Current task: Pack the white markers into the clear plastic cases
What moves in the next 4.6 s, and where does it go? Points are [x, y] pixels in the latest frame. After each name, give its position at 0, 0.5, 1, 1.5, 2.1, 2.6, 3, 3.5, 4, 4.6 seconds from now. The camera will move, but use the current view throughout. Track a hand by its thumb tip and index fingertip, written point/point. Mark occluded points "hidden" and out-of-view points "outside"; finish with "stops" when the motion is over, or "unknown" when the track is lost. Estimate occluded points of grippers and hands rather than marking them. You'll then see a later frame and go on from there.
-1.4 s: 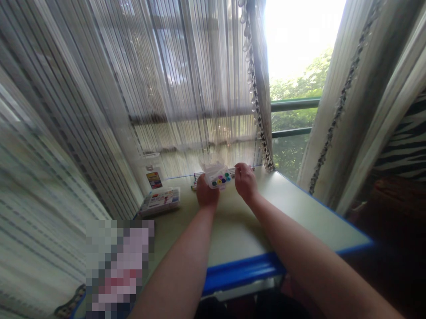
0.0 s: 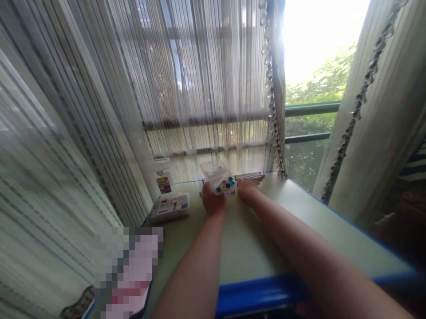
clear plastic marker case: [222, 181] [224, 183] [227, 184] [224, 183] [226, 182] [227, 183] [227, 184] [231, 186] stops
white marker with red cap: hidden hidden [252, 196] [258, 200] [259, 205] [254, 186] [264, 178] [253, 188] [249, 191] [236, 187]
left hand: [219, 187]/[215, 184] [221, 187]/[215, 184] [224, 188]/[220, 182] [224, 188]/[219, 183] [224, 187]/[219, 182] [225, 188]/[221, 183] [226, 187]/[222, 183] [229, 189]/[225, 183] stops
right hand: [240, 185]/[239, 182] [234, 179]/[237, 176] [238, 197]/[242, 188] [255, 200]/[252, 189] [254, 204]/[252, 203] [259, 191]/[255, 191] [265, 182]/[268, 179] [252, 195]/[257, 189] [245, 196]/[247, 180] [238, 199]/[234, 185]

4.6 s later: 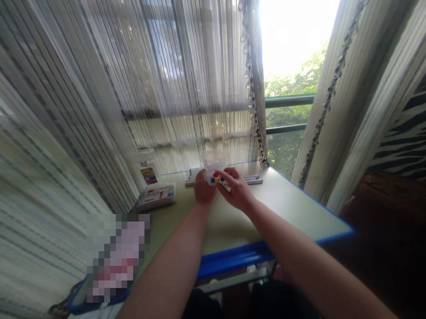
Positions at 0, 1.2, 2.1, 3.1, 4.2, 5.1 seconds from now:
white marker with brown cap: hidden hidden [243, 181] [246, 168] [234, 173] [227, 176]
right hand: [218, 185]/[214, 173] [221, 180]/[219, 174] [239, 185]/[238, 183] [244, 169]/[246, 165] [243, 178]/[241, 175] [229, 180]/[224, 175]

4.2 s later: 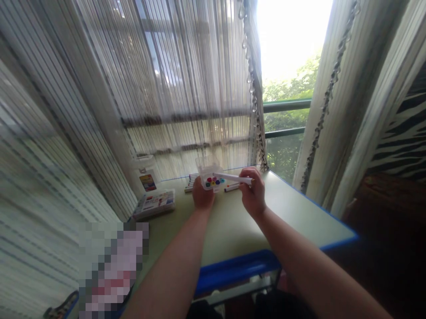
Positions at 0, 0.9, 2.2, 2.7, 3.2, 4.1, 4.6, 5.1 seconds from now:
clear plastic marker case: [212, 178] [219, 182] [216, 178] hidden hidden [223, 184] [216, 180] [215, 179]
white marker with pink cap: hidden hidden [216, 179] hidden hidden [222, 186] [216, 182] [214, 180]
white marker with red cap: [209, 180] [217, 182] [211, 179] hidden hidden [217, 186] [211, 183] [210, 181]
white marker with brown cap: [234, 178] [227, 181] [220, 178] hidden hidden [227, 185] [221, 180] [220, 179]
white marker with purple cap: [236, 187] [236, 187] [236, 187] [238, 190] [240, 189] [243, 188] [243, 172] [252, 166]
right hand: [243, 183]/[241, 180] [229, 185]/[224, 179] [233, 180]/[232, 171] [234, 193]/[231, 187] [233, 193]/[233, 188] [234, 192]/[232, 190] [240, 172]/[235, 168] [251, 163]/[251, 165]

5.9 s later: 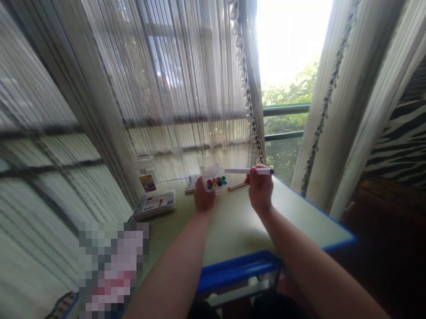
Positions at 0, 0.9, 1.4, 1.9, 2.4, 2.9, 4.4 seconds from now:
white marker with red cap: [210, 182] [219, 185] stops
white marker with purple cap: [249, 171] [231, 181] [230, 178] [228, 177] [228, 178] [228, 177] hidden
white marker with orange cap: [241, 185] hidden hidden [245, 185] [245, 188] [244, 185] [238, 172]
right hand: [251, 170]/[252, 171] [226, 184]/[229, 180] [239, 178]/[236, 175] [235, 187]/[237, 177] [240, 191]/[237, 185] [240, 186]/[237, 185] [240, 175]/[241, 170]

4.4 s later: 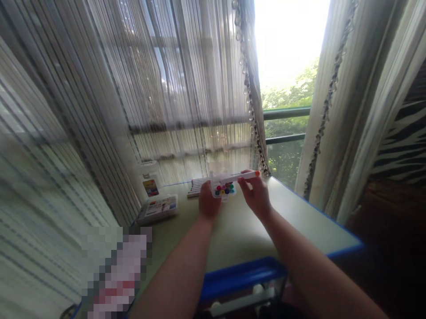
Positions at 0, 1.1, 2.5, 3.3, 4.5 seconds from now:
white marker with orange cap: [240, 176] [229, 184] stops
right hand: [242, 179]/[243, 174] [230, 186]/[235, 171] [227, 187]/[229, 188] [231, 188]/[226, 187] [231, 188]/[230, 187]

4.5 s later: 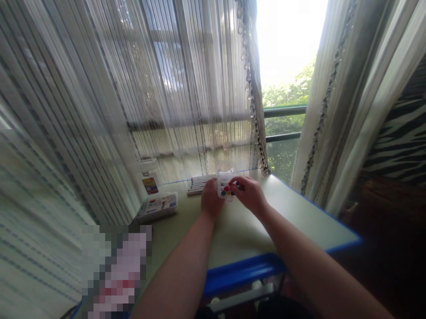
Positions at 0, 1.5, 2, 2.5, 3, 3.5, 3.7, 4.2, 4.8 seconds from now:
clear plastic marker case: [227, 185] [228, 185] [231, 187] [233, 189] [232, 185] [226, 182] [223, 177] stops
right hand: [232, 186]/[230, 185] [243, 172]/[244, 164] [242, 173]/[237, 172] [244, 176]/[244, 167] [245, 183]/[239, 171] [244, 177]/[238, 167] [236, 180]/[236, 166] [229, 186]/[237, 164] [232, 183]/[235, 169]

